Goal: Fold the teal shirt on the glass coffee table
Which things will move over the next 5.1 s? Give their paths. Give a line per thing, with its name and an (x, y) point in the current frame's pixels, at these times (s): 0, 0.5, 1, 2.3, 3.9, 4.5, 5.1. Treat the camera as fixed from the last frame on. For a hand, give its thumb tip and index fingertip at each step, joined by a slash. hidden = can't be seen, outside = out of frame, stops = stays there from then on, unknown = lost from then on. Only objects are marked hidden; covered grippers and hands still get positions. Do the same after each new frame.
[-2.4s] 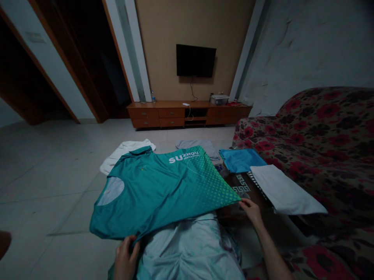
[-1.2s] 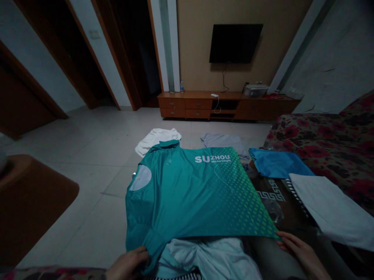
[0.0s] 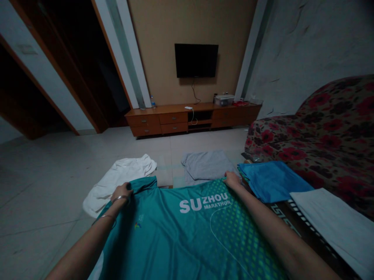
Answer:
teal marathon T-shirt: (178, 241) (181, 245) (181, 213) (173, 213) (174, 217) (177, 221) (177, 223)
left hand: (132, 190)/(130, 185) (125, 182)/(125, 180) (133, 152)/(132, 151) unknown
right hand: (225, 181)/(226, 177) (232, 175)/(230, 172) (228, 155)/(227, 153) (287, 268)/(285, 270) (287, 256)/(283, 255) (282, 263)/(282, 256) outside/(280, 271)

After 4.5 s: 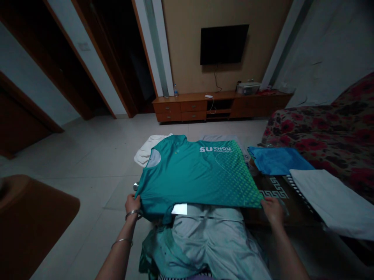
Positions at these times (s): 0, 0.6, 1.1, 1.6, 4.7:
teal marathon T-shirt: (193, 173) (193, 173) (192, 178) (191, 191) (195, 190)
left hand: (139, 196)/(136, 195) (143, 191)/(141, 192) (137, 198)/(134, 202) (124, 214)/(121, 207) (154, 159)/(153, 159)
right hand: (262, 200)/(264, 199) (261, 204)/(259, 203) (267, 212)/(263, 210) (280, 236)/(275, 231) (244, 168)/(243, 169)

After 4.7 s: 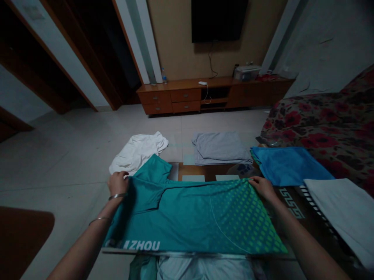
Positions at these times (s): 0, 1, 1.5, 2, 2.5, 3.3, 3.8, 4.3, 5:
teal marathon T-shirt: (188, 218) (182, 213) (182, 214) (185, 212) (190, 212) (190, 213) (196, 216) (203, 221) (204, 222)
left hand: (130, 177)/(130, 175) (159, 177)/(162, 178) (161, 177)/(162, 178) unknown
right hand: (250, 180)/(248, 181) (251, 179)/(250, 178) (251, 179)/(250, 178) (253, 179)/(251, 177) (253, 180)/(251, 178) (251, 181)/(250, 178) (257, 182)/(255, 181) (232, 175)/(229, 176) (178, 186)/(178, 180)

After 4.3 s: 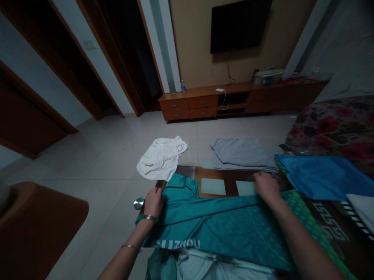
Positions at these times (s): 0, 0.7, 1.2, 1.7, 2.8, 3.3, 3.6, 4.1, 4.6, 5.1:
teal marathon T-shirt: (222, 226) (224, 226) (224, 225) (216, 216) (210, 206) (211, 206) (211, 212) (214, 220) (216, 225) (216, 225)
left hand: (161, 199)/(163, 193) (173, 177)/(172, 179) (175, 179)/(174, 177) (175, 157)/(175, 155) unknown
right hand: (255, 180)/(252, 181) (199, 186)/(198, 181) (197, 183)/(196, 181) (198, 164)/(197, 161) (346, 264)/(359, 267) (341, 258)/(344, 256) (348, 269)/(347, 261) (319, 242)/(320, 231) (283, 209)/(283, 198) (285, 215)/(285, 204)

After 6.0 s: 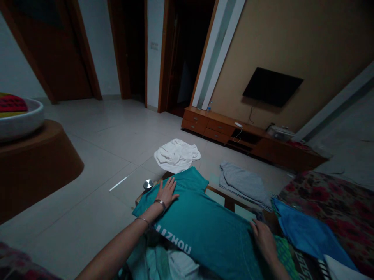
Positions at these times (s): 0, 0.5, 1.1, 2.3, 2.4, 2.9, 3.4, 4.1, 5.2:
teal marathon T-shirt: (210, 232) (204, 219) (202, 216) (205, 217) (205, 219) (218, 231) (221, 238) (220, 239) (222, 241)
left hand: (177, 194)/(176, 182) (180, 198)/(182, 187) (179, 197)/(181, 185) (178, 193)/(177, 182) (178, 193)/(177, 182) (178, 192)/(175, 183) (166, 193)/(168, 186) (163, 200)/(172, 194) (173, 189)/(174, 185)
right hand: (250, 224)/(249, 220) (199, 171)/(196, 169) (193, 167)/(192, 166) (194, 161)/(194, 162) (193, 162)/(194, 164) (191, 184)/(188, 181) (182, 220)/(180, 221) (197, 210)/(189, 200) (206, 213)/(203, 208)

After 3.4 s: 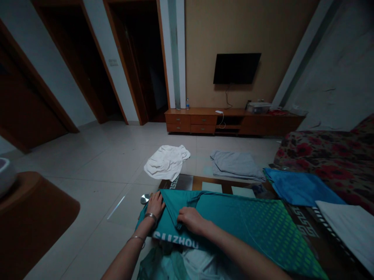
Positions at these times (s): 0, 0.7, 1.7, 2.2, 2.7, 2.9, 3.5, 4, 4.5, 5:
teal marathon T-shirt: (222, 223) (221, 225) (223, 226) (224, 227) (223, 226) (223, 226) (221, 224) (221, 224) (216, 219) (216, 219)
left hand: (163, 202)/(163, 195) (161, 209)/(168, 201) (167, 196)/(168, 192) (183, 224)/(183, 223) (177, 231)/(178, 223) (178, 213)/(179, 205) unknown
right hand: (181, 222)/(181, 223) (194, 207)/(184, 201) (203, 206)/(200, 202) (204, 208)/(202, 200) (205, 207)/(205, 203) (203, 203)/(202, 198) (207, 199)/(205, 199) (208, 193)/(206, 193) (199, 202)/(200, 192) (292, 236)/(288, 227)

